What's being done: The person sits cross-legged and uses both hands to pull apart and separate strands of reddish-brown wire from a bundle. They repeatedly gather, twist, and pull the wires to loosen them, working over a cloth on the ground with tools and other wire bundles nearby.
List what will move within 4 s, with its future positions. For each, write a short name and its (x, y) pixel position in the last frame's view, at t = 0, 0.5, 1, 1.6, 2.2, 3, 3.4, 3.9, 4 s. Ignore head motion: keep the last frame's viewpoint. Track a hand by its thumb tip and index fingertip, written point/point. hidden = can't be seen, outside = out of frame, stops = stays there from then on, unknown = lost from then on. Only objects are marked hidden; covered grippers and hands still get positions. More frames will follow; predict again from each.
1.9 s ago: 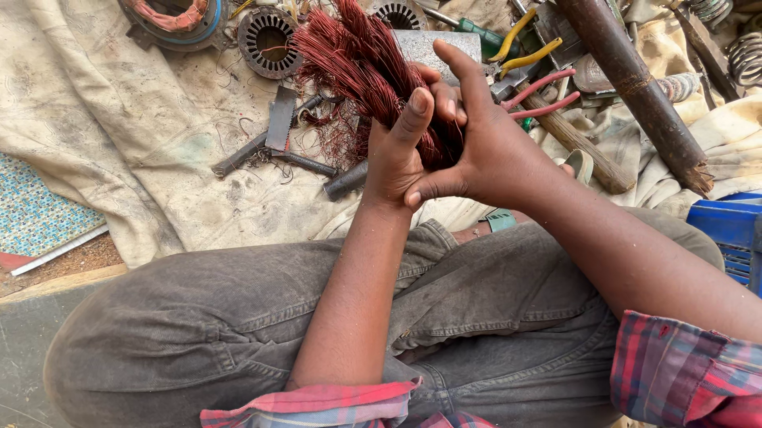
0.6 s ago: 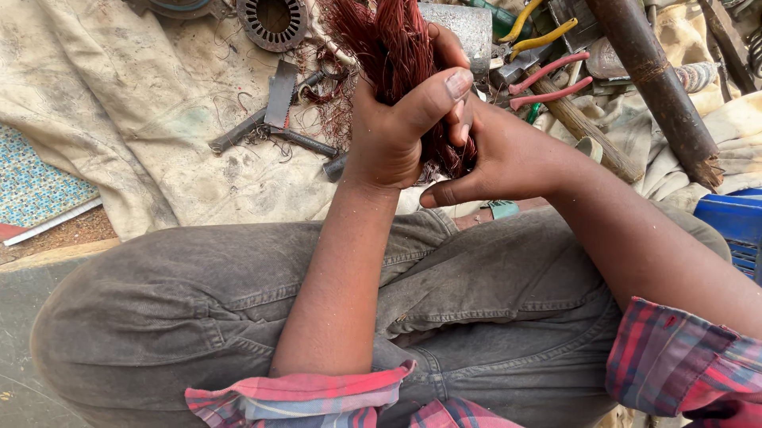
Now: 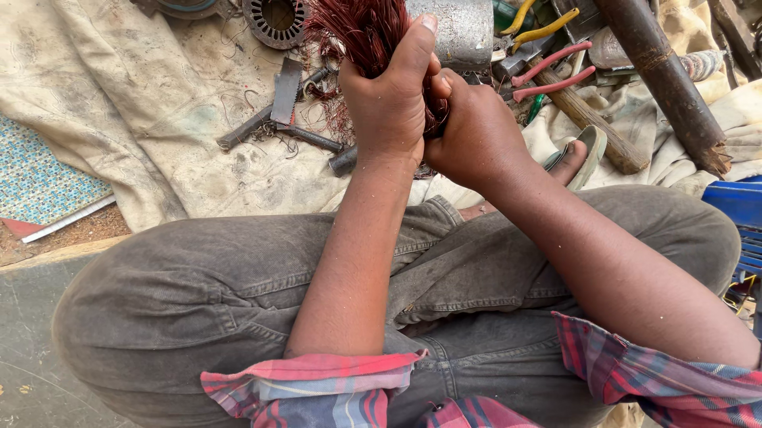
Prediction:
twisted reddish copper wire bundle: (379, 42) (437, 92) (398, 85) (428, 100) (415, 91) (387, 88) (419, 62) hidden hidden
left hand: (425, 31)/(422, 40) (397, 52)/outside (376, 1)/(379, 30) (392, 62)/outside (414, 6)/(404, 30) (348, 15)/(356, 35) (372, 48)/outside unknown
right hand: (421, 131)/(430, 95) (469, 206)/(449, 189) (419, 159)/(416, 118) (468, 201)/(459, 200) (425, 176)/(442, 172) (415, 160)/(408, 114) (424, 131)/(432, 69) (473, 124)/(485, 50) (460, 179)/(450, 110)

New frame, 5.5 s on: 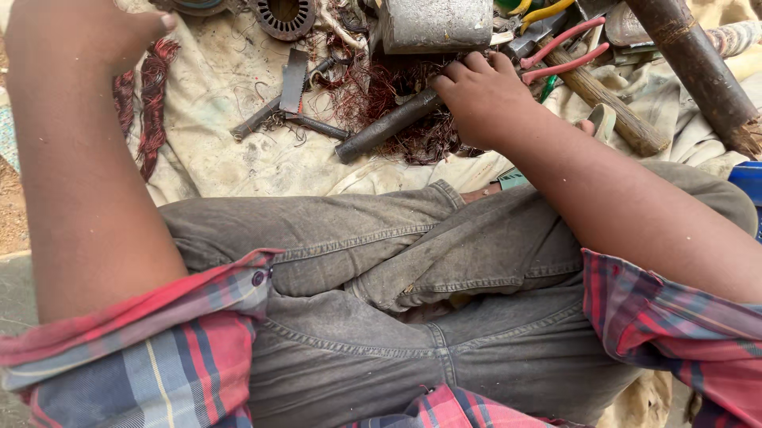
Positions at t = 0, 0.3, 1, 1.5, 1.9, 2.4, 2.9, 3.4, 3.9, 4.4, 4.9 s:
short dark metal pipe: (405, 115) (396, 121) (416, 110) (646, 7) (636, 17) hidden hidden hidden hidden hidden hidden
whitish insulation strip: hidden hidden hidden (418, 102) (418, 102) (407, 94) (423, 104) (418, 77) (402, 93) (432, 120) hidden
left hand: (193, 16)/(125, 3) (322, 57)/(263, 26) (315, 100)/(287, 23) (329, 112)/(310, 42) (331, 120)/(312, 58) (346, 111)/(329, 62) (412, 131)/(381, 55) (406, 86)/(412, 71) (396, 107)/(389, 112) (419, 154)/(400, 164) (365, 89)/(343, 20)
right hand: (456, 115)/(430, 74) (449, 86)/(434, 62) (471, 121)/(480, 96) (626, 43)/(644, 13) (525, 108)/(516, 81) (445, 117)/(436, 101) (472, 105)/(469, 78) (460, 92)/(467, 76) (438, 111)/(443, 90) (478, 126)/(476, 123) unknown

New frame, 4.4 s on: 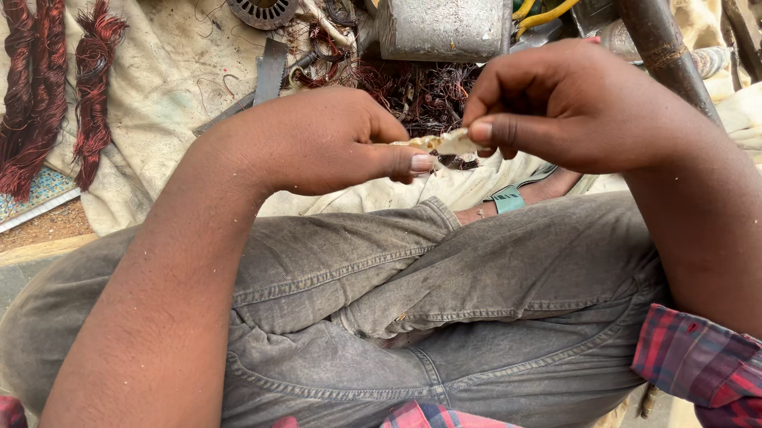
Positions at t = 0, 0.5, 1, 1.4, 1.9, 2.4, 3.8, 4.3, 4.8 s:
bent brown wire piece: hidden hidden hidden (384, 104) (421, 105) (434, 34) hidden (424, 42) (404, 55)
left hand: (417, 172)/(393, 179) (357, 94)/(333, 11) (368, 101)/(390, 64) (361, 109)/(367, 105) (424, 56)/(424, 74) outside/(410, 20) unknown

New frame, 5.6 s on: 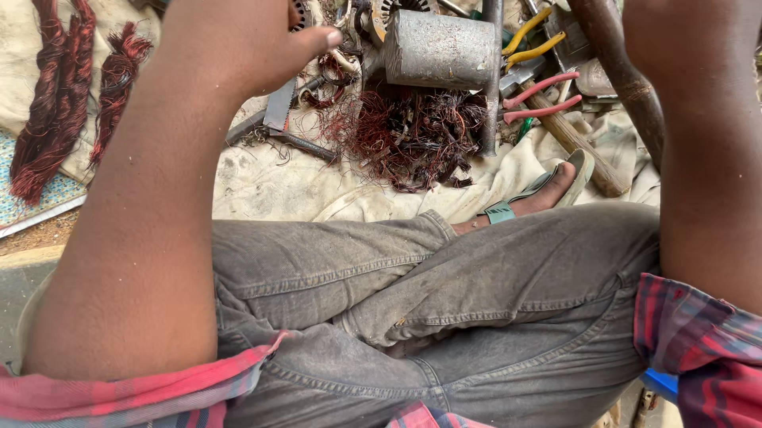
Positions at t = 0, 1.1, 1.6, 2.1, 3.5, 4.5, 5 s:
small dark wire hank: hidden hidden hidden hidden hidden (498, 109) (533, 102)
left hand: (326, 40)/(281, 27) (6, 281)/outside (112, 372)/(78, 365) unknown
right hand: outside/(648, 9) (681, 338)/(737, 289) (573, 225)/(600, 202) (529, 230)/(548, 213) (445, 126)/(446, 118) (499, 111)/(510, 95) (501, 88)/(499, 72)

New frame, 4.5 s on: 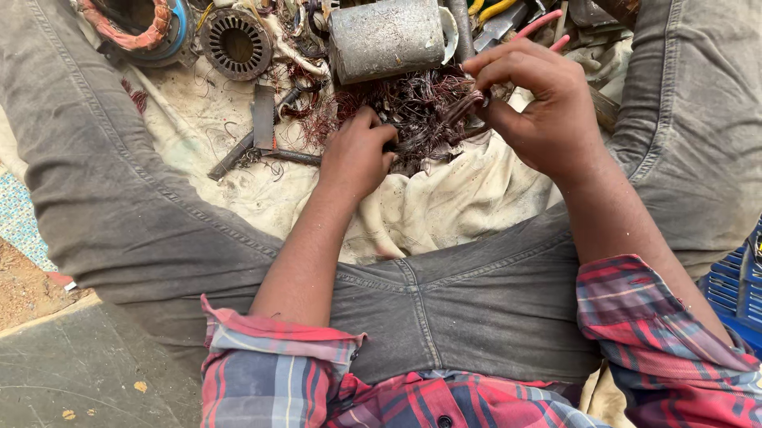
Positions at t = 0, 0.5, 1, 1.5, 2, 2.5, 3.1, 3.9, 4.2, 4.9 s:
small dark wire hank: (464, 107) (498, 93) (483, 129) (491, 86) (472, 108) (464, 94) (402, 170) (411, 130) (393, 166) (344, 100)
curved dark wire hank: hidden hidden (395, 124) (391, 132) (390, 116) (385, 88) (402, 114) (407, 131) (391, 167) (344, 100)
left hand: (392, 158)/(393, 138) (381, 160)/(384, 150) (380, 128)/(376, 119) (382, 138)/(380, 128) (387, 125)/(378, 121) (387, 103)/(396, 105) (390, 131)/(400, 149) (394, 123)/(395, 150) (379, 164)/(367, 190) (353, 122)/(342, 137)
right hand: (468, 107)/(473, 91) (461, 86)/(457, 69) (460, 119)/(456, 73) (482, 78)/(468, 45) (454, 99)/(451, 50) (456, 111)/(464, 85) (413, 177)/(406, 156) (400, 150)/(406, 133) (396, 184)/(397, 159) (423, 146)/(424, 130)

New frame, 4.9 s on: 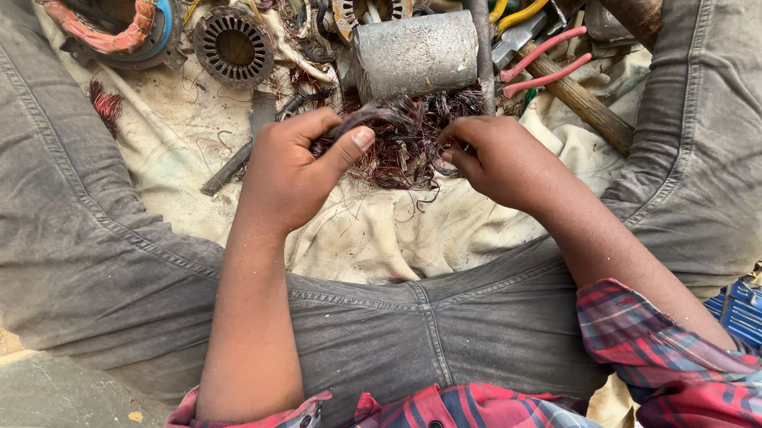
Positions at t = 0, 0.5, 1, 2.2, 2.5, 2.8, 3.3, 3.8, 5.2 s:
small dark wire hank: (363, 117) (351, 81) (420, 109) (376, 88) (379, 84) (390, 94) (369, 76) (334, 68) (420, 166)
curved dark wire hank: (363, 117) (351, 81) (420, 109) (376, 88) (379, 84) (390, 94) (369, 76) (334, 68) (420, 166)
thin copper wire strand: hidden hidden hidden (418, 167) (415, 165) (415, 186) (405, 164) (405, 182) (427, 145)
left hand: (374, 142)/(358, 154) (308, 93)/(314, 131) (350, 105)/(356, 155) (392, 115)/(369, 138) (409, 130)/(381, 137) (396, 123)/(372, 132) (387, 110)/(372, 113) (335, 80)/(319, 111) (433, 158)/(425, 125)
right hand: (440, 161)/(439, 142) (492, 99)/(486, 96) (461, 135)/(444, 120) (426, 168)/(438, 166) (421, 170)/(436, 170) (413, 182)/(423, 194) (416, 181)/(406, 190) (428, 194)/(431, 214) (449, 144)/(435, 149)

